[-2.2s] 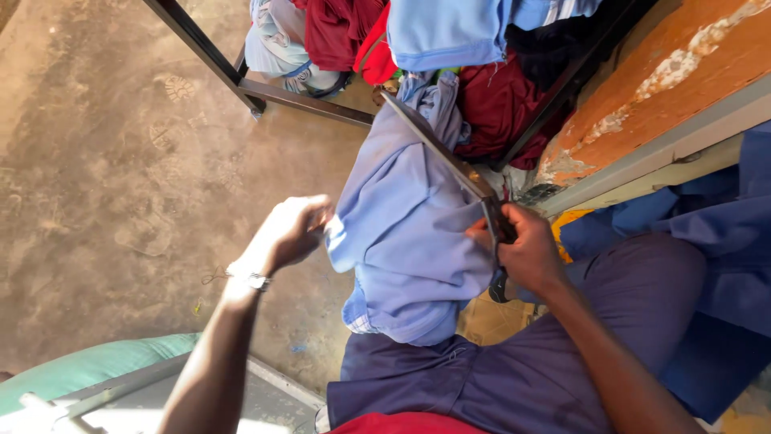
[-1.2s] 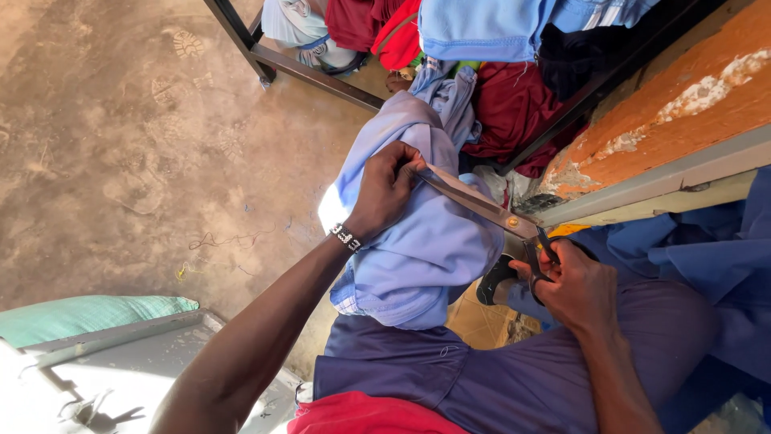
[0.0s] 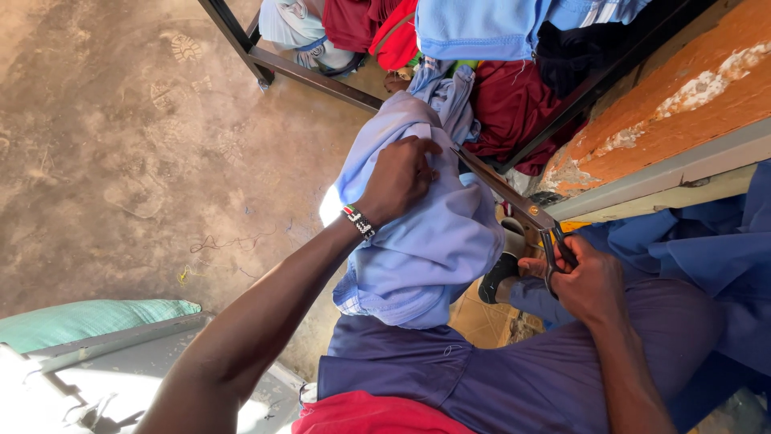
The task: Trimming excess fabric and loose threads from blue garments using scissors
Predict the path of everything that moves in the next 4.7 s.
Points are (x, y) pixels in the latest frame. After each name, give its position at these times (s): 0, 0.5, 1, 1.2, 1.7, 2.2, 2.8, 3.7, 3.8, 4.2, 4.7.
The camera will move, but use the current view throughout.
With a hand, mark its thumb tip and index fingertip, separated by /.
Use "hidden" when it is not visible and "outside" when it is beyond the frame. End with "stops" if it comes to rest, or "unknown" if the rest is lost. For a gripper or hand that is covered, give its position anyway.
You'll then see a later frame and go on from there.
large black-handled scissors: (535, 213) (524, 220) (521, 222) (519, 221) (529, 219) (536, 216) (569, 205) (651, 183) (655, 177) (656, 170) (646, 163)
light blue track trousers: (419, 235) (420, 235) (421, 236) (423, 234) (424, 227) (424, 226) (506, 181) (497, 238) (493, 237) (503, 236) (488, 210)
left hand: (435, 173)/(437, 161) (429, 158)/(433, 160) (426, 153)/(430, 160) (430, 157)/(432, 162) (398, 131)/(400, 134) (350, 285)/(349, 226) (518, 110)/(516, 111) (432, 216)/(454, 209) (435, 208)/(455, 211) (442, 244)/(444, 240) (434, 170)/(430, 176)
right hand: (552, 260)/(559, 257) (524, 267)/(550, 263) (517, 270)/(548, 265) (535, 268)/(549, 266) (554, 266)/(555, 264) (536, 259)/(553, 261) (531, 245)/(552, 255) (591, 222)/(608, 228) (591, 221)/(609, 226) (590, 219)/(609, 223) (585, 204)/(602, 210)

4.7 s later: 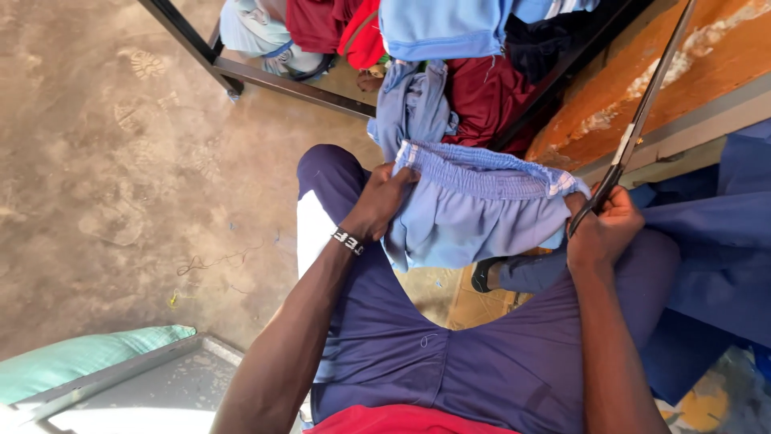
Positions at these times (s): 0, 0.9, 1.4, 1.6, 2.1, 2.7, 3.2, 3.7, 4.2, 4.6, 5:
large black-handled scissors: (625, 147) (499, 159) (545, 154) (566, 170) (550, 151) (579, 140) (544, 158) (503, 166) (486, 193) (488, 197) (494, 183)
light blue track trousers: (476, 207) (445, 182) (426, 166) (404, 154) (487, 214) (378, 63) outside outside stops
light blue track trousers: (433, 170) (433, 170) (433, 170) (433, 170) (433, 170) (433, 170) (433, 170) (433, 170) (424, 188) (422, 184) (435, 165)
left hand: (417, 173)/(414, 180) (432, 144)/(457, 161) (388, 123)/(421, 124) (350, 122)/(381, 116) (494, 250)/(486, 181) (521, 182)/(500, 82) outside (347, 44)/(358, 55) (421, 146)/(420, 138) (406, 140)/(409, 132) (428, 149)/(435, 143)
right hand: (570, 192)/(587, 196) (457, 203)/(479, 199) (516, 218)/(524, 209) (535, 233)/(544, 225) (503, 238)/(520, 233) (534, 200)/(557, 201) (512, 198)/(521, 191) (492, 206)/(502, 215) (480, 228)/(488, 235) (479, 234)/(484, 238) (481, 221)/(486, 222)

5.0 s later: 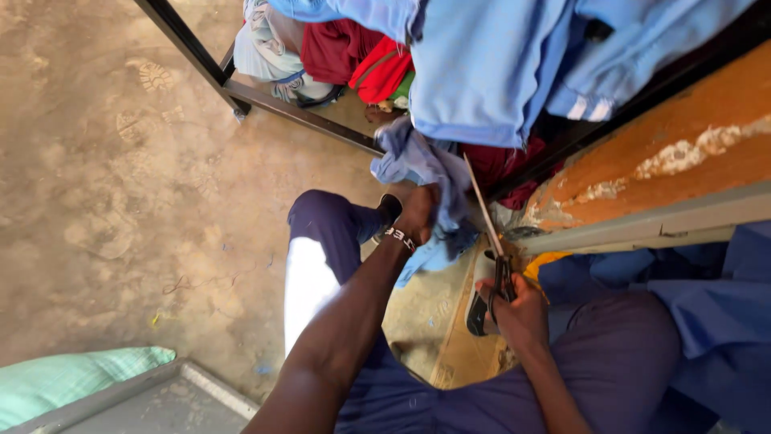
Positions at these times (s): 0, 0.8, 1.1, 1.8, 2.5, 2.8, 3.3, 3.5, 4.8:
large black-handled scissors: (495, 247) (556, 249) (538, 246) (544, 250) (475, 260) (455, 248) (403, 230) (403, 235) (463, 240)
light blue track trousers: (436, 211) (478, 273) (478, 281) (485, 300) (336, 227) (338, 273) (374, 314) (388, 313) (401, 337)
left hand: (431, 196)/(438, 190) (504, 275)/(510, 262) (482, 259)/(484, 252) (488, 345)/(481, 274) (412, 343)/(415, 286) (341, 338)/(353, 300) (368, 146)/(366, 144) (390, 189)/(359, 173) (390, 184)/(396, 189)
right hand: (480, 284)/(485, 284) (511, 282)/(528, 285) (495, 285)/(514, 279) (520, 313)/(529, 308) (462, 279)/(469, 295) (444, 263)/(444, 282) (393, 263)/(402, 284) (395, 274)/(408, 283) (462, 265)/(465, 277)

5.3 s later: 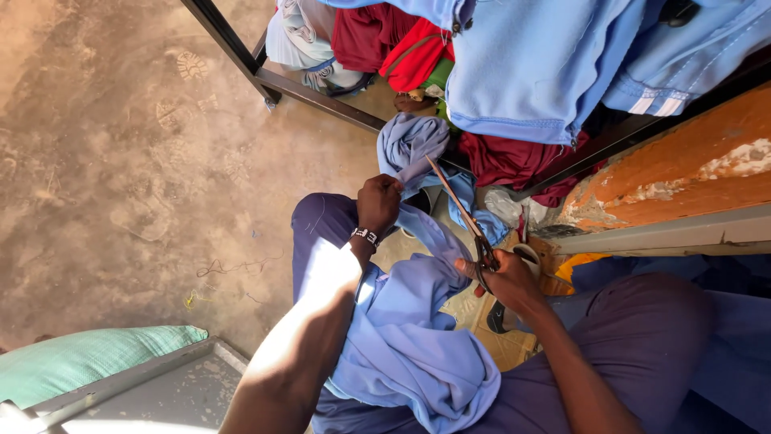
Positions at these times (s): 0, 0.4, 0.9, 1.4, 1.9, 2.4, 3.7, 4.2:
large black-handled scissors: (477, 235) (465, 251) (476, 253) (478, 252) (485, 258) (459, 264) (556, 216) (561, 245)
light blue track trousers: (410, 332) (409, 332) (413, 340) (414, 340) (414, 342) (437, 332) (508, 273) (505, 299)
left hand: (397, 184)/(402, 186) (402, 177)/(406, 158) (410, 199)/(432, 164) (410, 200)/(433, 164) (412, 202)/(429, 156) (361, 228)/(353, 210) (525, 322)/(514, 259) (523, 286)/(525, 250)
right hand: (455, 262)/(478, 276) (455, 276)/(478, 289) (464, 298)/(500, 299) (463, 300)/(497, 299) (467, 292)/(497, 299) (464, 314)/(472, 304) (536, 294)/(529, 291) (513, 301)/(527, 292)

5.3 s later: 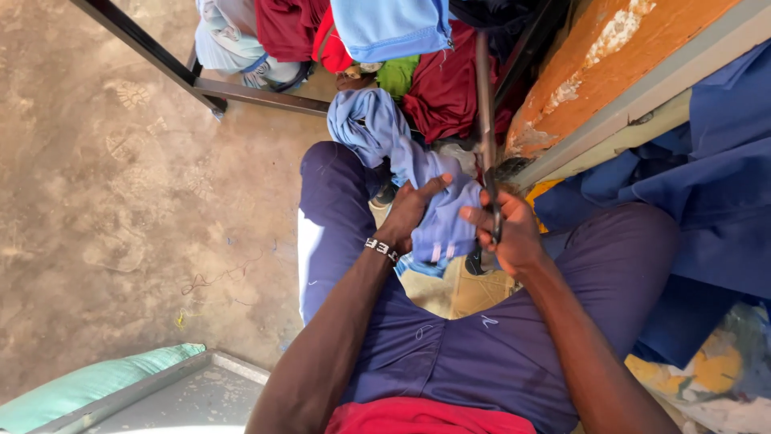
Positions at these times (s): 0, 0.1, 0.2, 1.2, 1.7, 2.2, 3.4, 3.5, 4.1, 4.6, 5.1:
large black-handled scissors: (488, 151) (516, 136) (548, 142) (536, 142) (475, 170) (524, 167) (497, 132) (533, 112) (471, 167) (448, 201) (447, 203)
light blue track trousers: (440, 211) (447, 212) (453, 197) (446, 222) (431, 224) (447, 235) (446, 235) (454, 229) (410, 222) (389, 223) (390, 218)
left hand: (453, 177)/(445, 182) (446, 194)/(434, 191) (434, 190)/(426, 182) (435, 195)/(431, 191) (432, 198)/(433, 187) (473, 241)/(474, 219) (447, 233)/(460, 217) (438, 235)/(448, 227) (403, 188)/(404, 185) (393, 180)/(388, 172) (397, 186)/(393, 177)
right hand: (463, 211)/(483, 206) (480, 194)/(499, 194) (502, 187)/(524, 192) (488, 182)/(513, 196) (446, 226)/(473, 221) (490, 201)/(505, 214) (473, 216)/(494, 209) (487, 200)/(513, 191) (448, 228)/(470, 206) (439, 272)/(483, 242) (444, 263)/(478, 239)

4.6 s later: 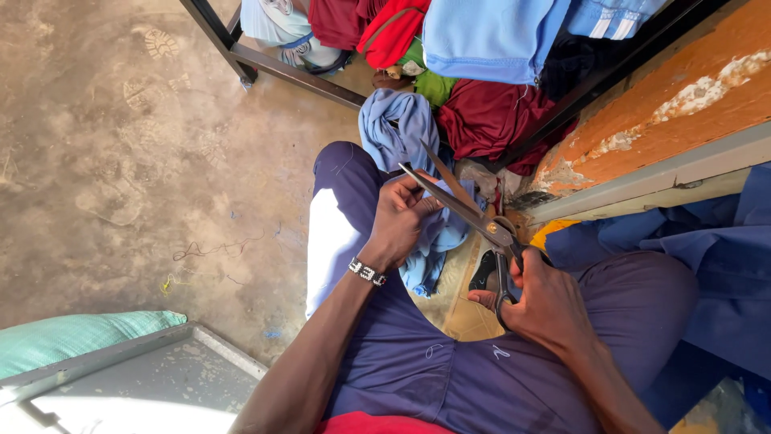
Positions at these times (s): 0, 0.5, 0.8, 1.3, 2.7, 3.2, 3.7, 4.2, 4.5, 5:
large black-handled scissors: (492, 229) (486, 230) (487, 231) (530, 201) (559, 194) (513, 231) (510, 234) (509, 235) (519, 221) (551, 223)
light blue track trousers: (434, 241) (436, 236) (440, 236) (459, 233) (500, 254) (461, 240) (464, 234) (463, 240) (477, 235) (479, 270)
left hand: (446, 197)/(444, 189) (450, 205)/(448, 195) (451, 206)/(449, 196) (478, 236)/(485, 230) (520, 230)/(525, 221) (475, 193)/(469, 193) (480, 200)/(476, 196) (476, 202)/(472, 202) (480, 204)/(490, 205) (544, 310)/(552, 318)
right hand: (471, 299)/(519, 277) (473, 289)/(512, 272) (476, 291)/(515, 274) (490, 263)/(510, 251) (525, 243)/(547, 241) (491, 292)/(533, 279) (486, 295)/(526, 281) (491, 296)/(528, 284) (501, 287)/(512, 271) (528, 270)/(540, 263)

